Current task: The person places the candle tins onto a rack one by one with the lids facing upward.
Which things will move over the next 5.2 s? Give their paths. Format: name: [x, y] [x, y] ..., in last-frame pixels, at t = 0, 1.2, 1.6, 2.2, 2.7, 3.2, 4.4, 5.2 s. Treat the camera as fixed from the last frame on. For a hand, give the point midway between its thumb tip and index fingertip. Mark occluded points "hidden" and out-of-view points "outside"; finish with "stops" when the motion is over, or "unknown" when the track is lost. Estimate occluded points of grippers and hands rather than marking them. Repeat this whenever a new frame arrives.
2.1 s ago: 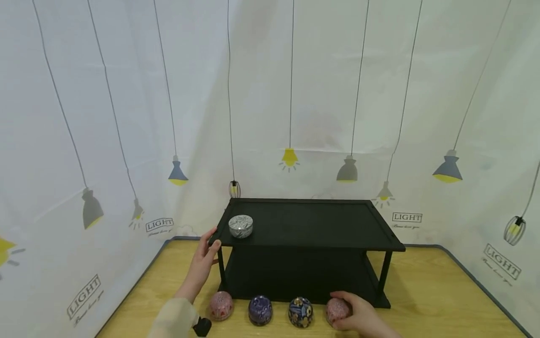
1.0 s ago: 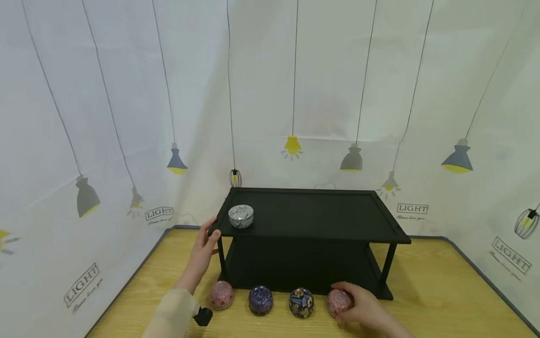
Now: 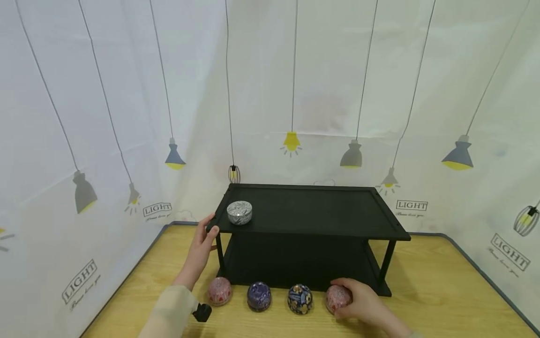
pink patterned candle tin: [338, 298] [338, 290] [334, 285] [330, 281] [330, 280] [329, 277] stops
right hand: [328, 292] [329, 282] [325, 278] [321, 273] [322, 273] [322, 271] stops

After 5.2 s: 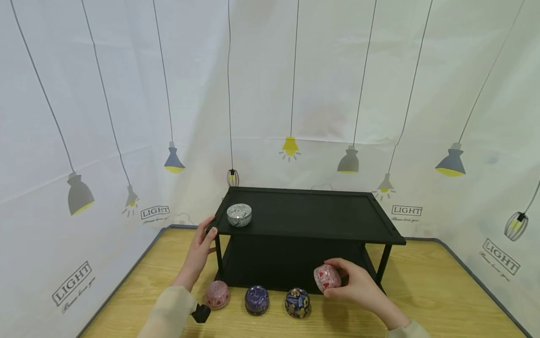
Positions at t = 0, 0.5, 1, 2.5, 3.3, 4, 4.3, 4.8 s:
pink patterned candle tin: [327, 278] [329, 276] [328, 274] [327, 271] [324, 268] [323, 263] [322, 261] [321, 255]
right hand: [322, 271] [323, 269] [323, 267] [321, 263] [318, 261] [317, 256] [316, 255] [315, 250]

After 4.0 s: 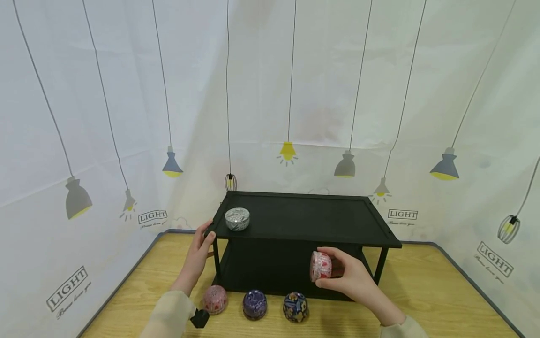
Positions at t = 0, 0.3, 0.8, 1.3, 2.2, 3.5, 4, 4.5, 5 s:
pink patterned candle tin: [321, 267] [320, 264] [318, 258] [316, 253] [311, 244] [295, 222] [289, 216] [283, 211] [280, 209]
right hand: [315, 259] [314, 258] [312, 254] [311, 249] [307, 239] [293, 219] [287, 212] [283, 208] [281, 206]

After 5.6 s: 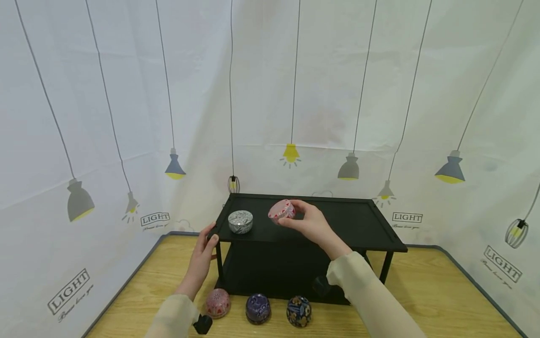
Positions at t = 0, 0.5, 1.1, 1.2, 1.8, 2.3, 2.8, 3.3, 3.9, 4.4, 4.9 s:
pink patterned candle tin: [282, 212] [279, 218] [279, 222] [279, 222] [275, 223] [272, 223] stops
right hand: [283, 209] [280, 214] [281, 216] [281, 217] [278, 219] [275, 219] [274, 220] [276, 220] [290, 227] [300, 239] [302, 259]

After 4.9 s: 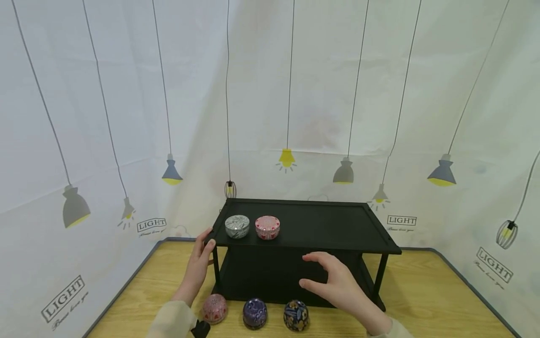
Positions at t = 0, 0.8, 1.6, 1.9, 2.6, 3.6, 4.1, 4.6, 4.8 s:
navy and orange floral candle tin: [296, 315] [296, 315] [296, 315] [295, 315] [297, 314] [297, 312] [298, 307] [299, 301] [299, 297]
right hand: [299, 262] [299, 290] [295, 300] [293, 303] [290, 305] [290, 304] [292, 299] [294, 293] [293, 289]

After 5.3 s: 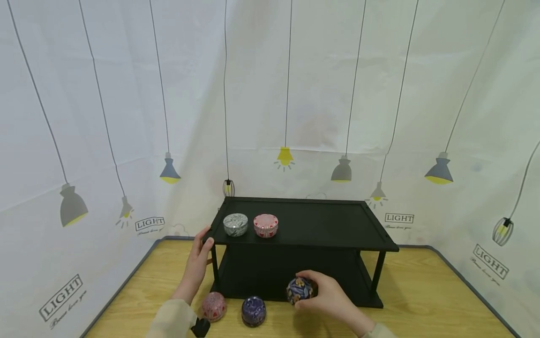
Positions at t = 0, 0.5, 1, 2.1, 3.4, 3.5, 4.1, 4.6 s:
navy and orange floral candle tin: [300, 291] [301, 291] [301, 290] [304, 286] [307, 282] stops
right hand: [293, 282] [294, 282] [295, 282] [299, 279] [302, 273] [303, 274] stops

